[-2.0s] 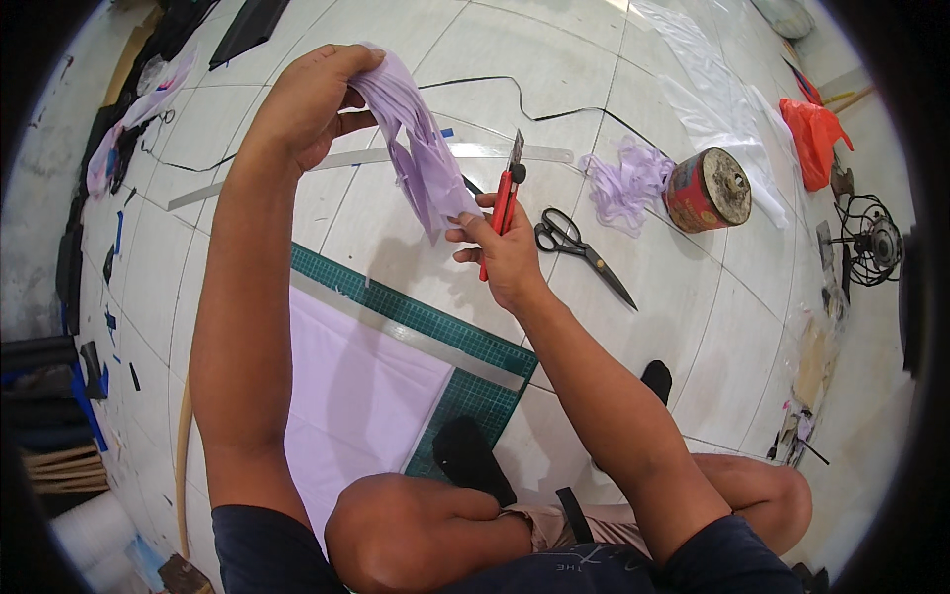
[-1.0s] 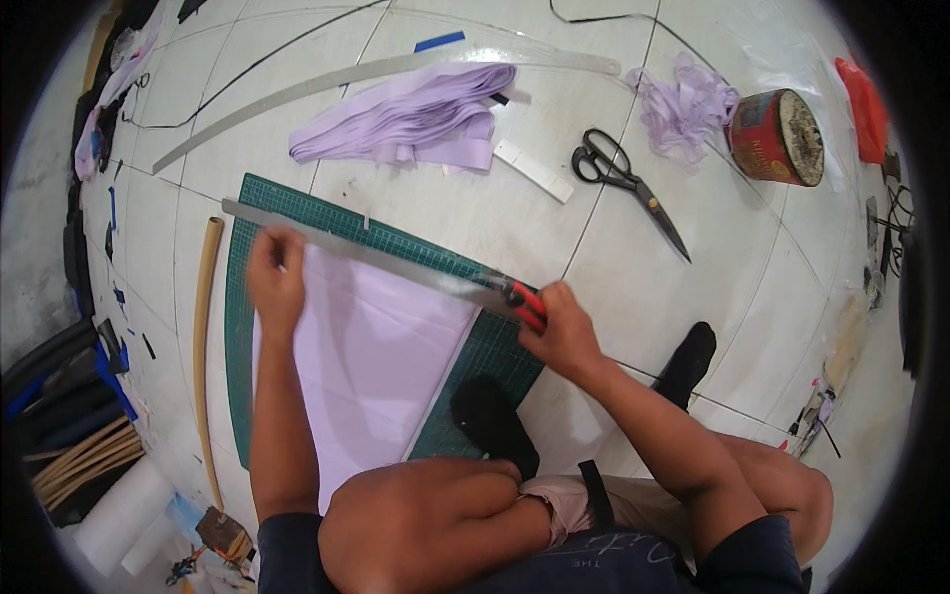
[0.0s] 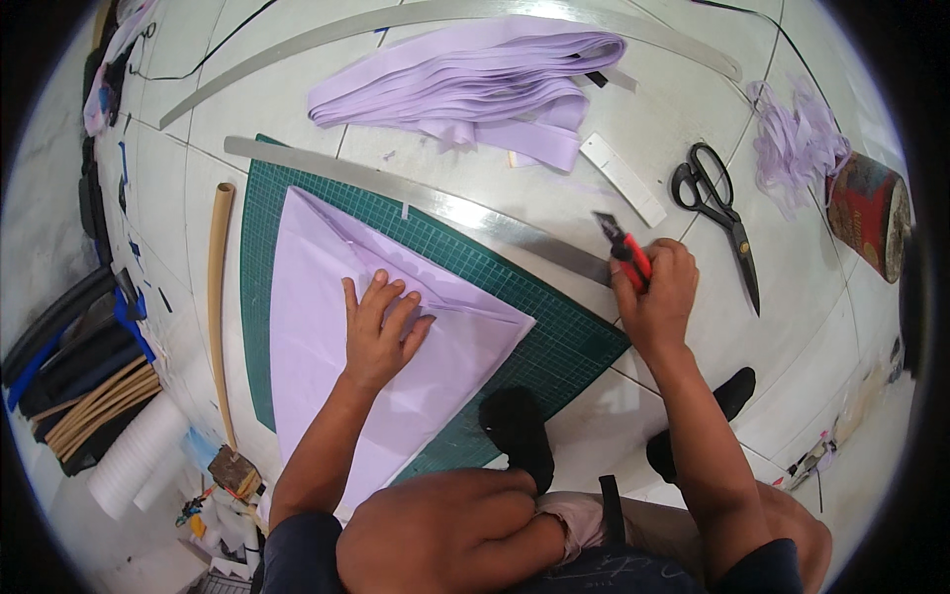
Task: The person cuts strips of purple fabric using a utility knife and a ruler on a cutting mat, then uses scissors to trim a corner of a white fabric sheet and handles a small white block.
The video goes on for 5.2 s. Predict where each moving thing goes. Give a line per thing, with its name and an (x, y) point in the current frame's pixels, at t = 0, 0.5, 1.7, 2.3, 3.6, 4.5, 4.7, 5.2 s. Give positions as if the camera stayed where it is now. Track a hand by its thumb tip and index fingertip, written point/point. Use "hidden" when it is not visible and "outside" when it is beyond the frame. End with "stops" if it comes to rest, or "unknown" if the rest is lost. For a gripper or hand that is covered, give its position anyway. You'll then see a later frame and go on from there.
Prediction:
black scissors: (724, 217) (724, 217) (724, 217) (724, 217) (724, 217) (740, 339) (738, 342) (729, 348)
short steel knife blade: (601, 217) (596, 178) stops
left hand: (424, 319)/(417, 297) (413, 304)/(428, 263) (363, 295)/(376, 267) (325, 285)/(345, 274) (421, 267)/(431, 241) (497, 276)/(513, 260) (494, 277)/(508, 265) (513, 289)/(514, 280)
right hand: (618, 269)/(644, 253) (500, 334)/(516, 296) (403, 331)/(390, 280) (380, 352)/(401, 315) (647, 241)/(666, 226) (697, 335)/(732, 331) (698, 352)/(727, 354) (696, 380)/(731, 379)

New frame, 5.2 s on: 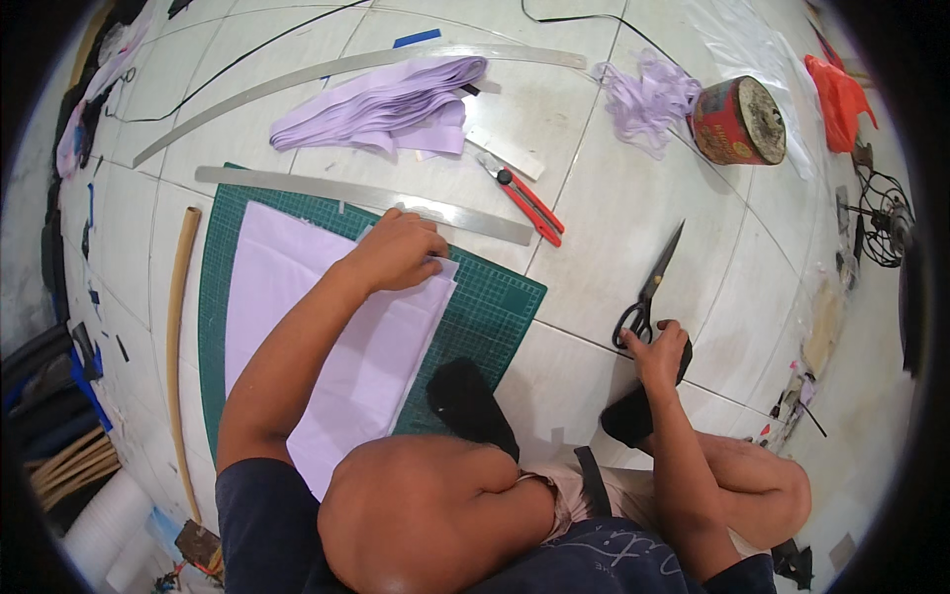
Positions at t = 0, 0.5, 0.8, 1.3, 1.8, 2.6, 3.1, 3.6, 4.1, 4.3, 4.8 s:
black scissors: (647, 293) (621, 296) (601, 305) (590, 329) (547, 314) (504, 315) (508, 306) (491, 298) (481, 292) (476, 291) (456, 282)
left hand: (430, 269)/(430, 262) (427, 265)/(426, 259) (427, 265)/(427, 260) (435, 271)/(434, 263) (436, 269)/(432, 265) (437, 264)/(434, 259) (437, 261)/(437, 257) (433, 260)/(433, 257) (431, 258)/(433, 252) (433, 257)/(435, 252) (434, 247)/(433, 243)
right hand: (627, 333)/(662, 324) (629, 340)/(638, 338) (640, 342)/(603, 347) (599, 381)/(581, 372) (559, 363)/(590, 353) (520, 360)/(556, 351) (528, 346)/(558, 338) (507, 342)/(542, 329) (490, 338)/(525, 330) (487, 333)/(521, 323) (465, 324)/(497, 316)

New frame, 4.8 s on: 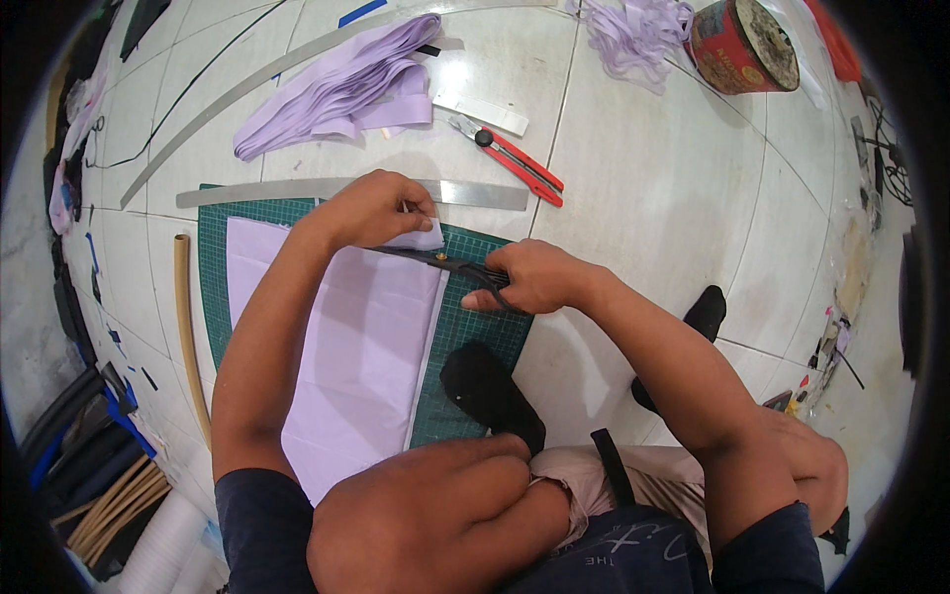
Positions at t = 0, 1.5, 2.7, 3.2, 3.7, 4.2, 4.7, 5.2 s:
red utility knife: (511, 160) (511, 160) (531, 226) (504, 211) (484, 210) (509, 240) (488, 243) (496, 228)
folded purple fabric sheet: (332, 345) (312, 344) stops
black scissors: (448, 264) (670, 152) (661, 146) stops
short steel knife blade: (453, 120) (453, 120) (518, 177) (477, 179) (455, 178) hidden hidden hidden
left hand: (426, 226)/(426, 221) (595, 302)/(602, 278) (514, 221)/(539, 217) (502, 221)/(522, 202) (477, 219)/(506, 194) (481, 227)/(508, 197) (446, 220)/(492, 199) (462, 214)/(507, 198)
right hand: (471, 306)/(508, 290) (662, 194)/(684, 195) (528, 209)/(528, 189) (510, 207)/(503, 194) (497, 219)/(493, 195) (510, 233)/(517, 231) (492, 250)/(487, 225) (495, 231)/(500, 217)

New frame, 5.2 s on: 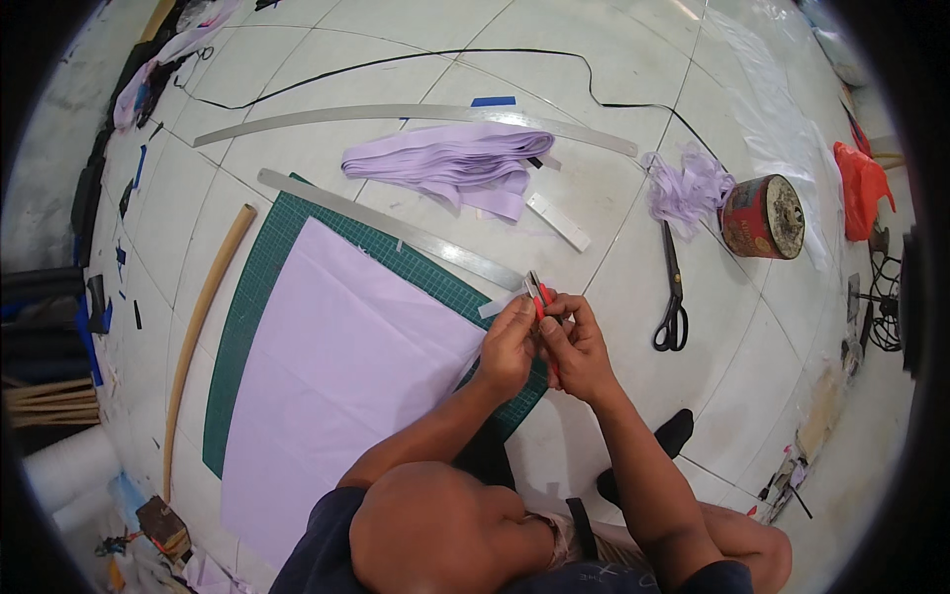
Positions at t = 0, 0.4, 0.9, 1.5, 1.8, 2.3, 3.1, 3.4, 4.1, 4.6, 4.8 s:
red utility knife: (542, 319) (541, 307) (534, 315) (629, 283) (636, 277) (637, 281) (637, 281) (631, 279) (576, 278) (560, 273) (551, 270)
white plastic blade case: (560, 223) (560, 223) (560, 223) (562, 235) (588, 273) (548, 298) (511, 259) (518, 281) (542, 295) (537, 292) (530, 281)
small white case cap: hidden hidden hidden hidden (606, 280) (597, 311) stops
left hand: (523, 301)/(558, 300) (518, 301)/(549, 293) (513, 301)/(542, 289) (551, 251)/(567, 221) (580, 289)/(589, 263) (558, 318)/(560, 286) (512, 274)/(514, 246) (530, 285)/(523, 266) (570, 291)/(568, 294) (558, 285)/(553, 292) (552, 275)/(546, 282)
right hand: (544, 322)/(548, 312) (543, 322)/(556, 318) (542, 326)/(536, 340) (619, 313)/(629, 292) (611, 307)/(637, 277) (593, 310)/(600, 303) (613, 293)/(618, 291) (635, 309)/(653, 294) (593, 305)/(588, 298) (580, 306)/(575, 299) (580, 306)/(569, 305)

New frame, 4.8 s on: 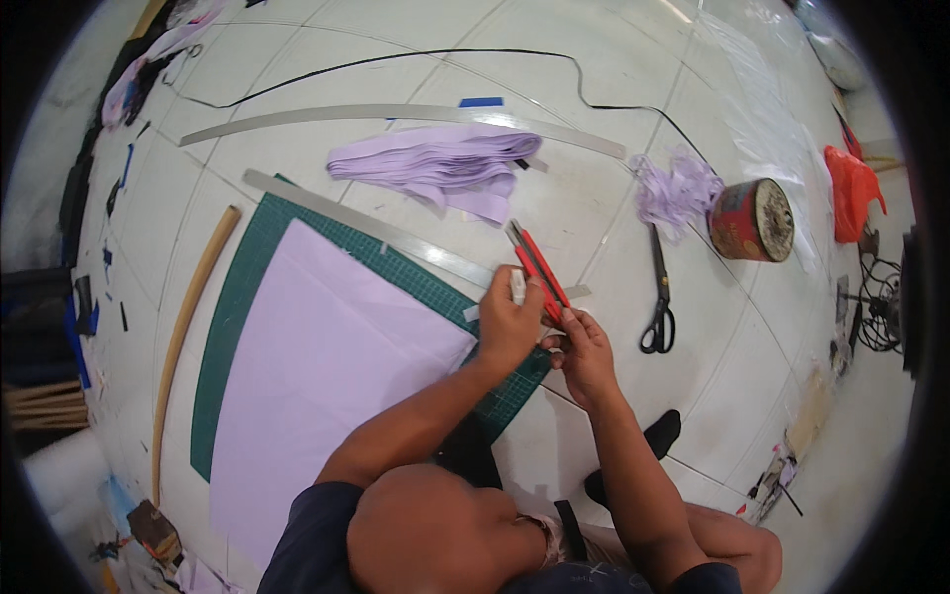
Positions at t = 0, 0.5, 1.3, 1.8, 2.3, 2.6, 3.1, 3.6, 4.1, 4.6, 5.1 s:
red utility knife: (537, 273) (556, 238) (554, 242) (554, 245) (554, 245) (554, 245) (554, 245) (554, 245) (557, 236) (545, 230) (489, 246)
white plastic blade case: (517, 285) (544, 241) (545, 280) (517, 286) (543, 315) (545, 315) (549, 317) (557, 310) (615, 260) (644, 230) (644, 230)
long steel knife blade: (573, 293) (573, 293) (573, 293) (573, 293) (573, 293) (573, 293) (573, 293) (573, 293) (573, 293) (552, 291) (576, 285)
left hand: (538, 278)/(533, 285) (554, 244)/(542, 237) (545, 288)/(556, 258) (535, 288)/(530, 271) (544, 326)/(549, 298) (540, 330)/(546, 305) (545, 329)/(549, 309) (549, 327)/(552, 306) (556, 263)/(556, 228) (546, 261)/(537, 223) (489, 246)/(493, 228)
right hand: (567, 309)/(556, 309) (608, 317)/(600, 313) (575, 272)/(575, 259) (577, 317)/(596, 304) (569, 313)/(573, 314) (560, 318)/(569, 319) (563, 315)/(573, 317) (564, 314)/(573, 321) (645, 275)/(643, 280) (559, 304)/(562, 301) (568, 290)/(565, 280)

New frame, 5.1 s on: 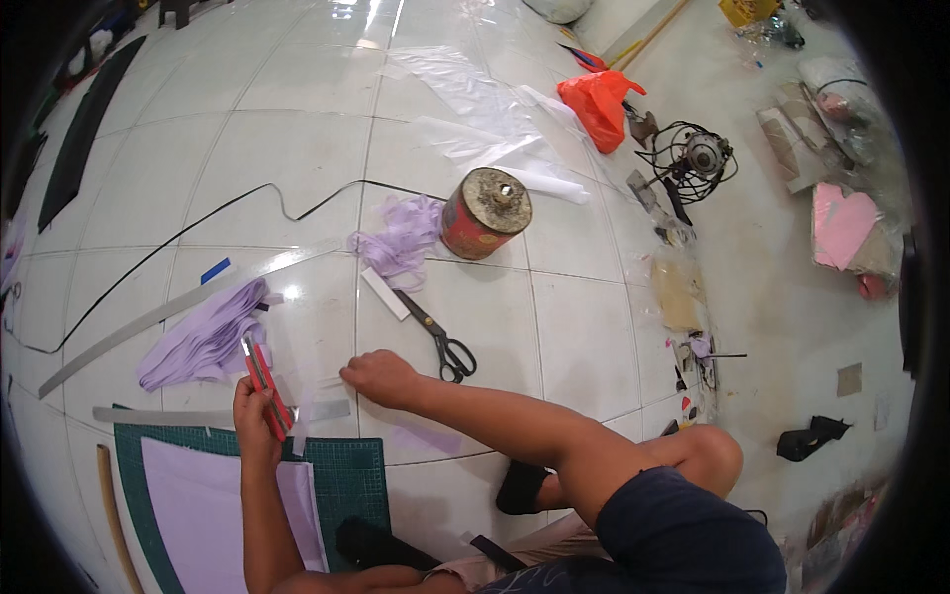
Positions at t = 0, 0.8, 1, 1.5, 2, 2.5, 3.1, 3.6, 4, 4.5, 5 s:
red utility knife: (267, 388) (246, 416) (246, 414) (260, 423) (244, 431) (262, 430) (262, 438) (289, 430) (293, 429) (293, 428) (312, 402)
long steel knife blade: (332, 382) (296, 455) (293, 459) (297, 456) (279, 448) (260, 450) (258, 458) (248, 426) (241, 423) (238, 424) (256, 411)
left hand: (260, 390)/(258, 374) (223, 418)/(231, 403) (229, 418)/(232, 403) (241, 422)/(246, 410) (223, 427)/(221, 409) (240, 430)/(243, 411) (236, 442)/(252, 425) (251, 444)/(283, 415) (256, 433)/(286, 407) (263, 435)/(287, 408) (280, 420)/(303, 397)
right hand: (348, 382)/(343, 375) (321, 453)/(317, 445) (319, 454)/(314, 447) (316, 437)/(318, 430) (322, 458)/(322, 432) (317, 452)/(314, 426) (312, 467)/(304, 445) (308, 457)/(315, 435) (306, 453)/(296, 422) (307, 459)/(302, 430) (324, 436)/(320, 405)

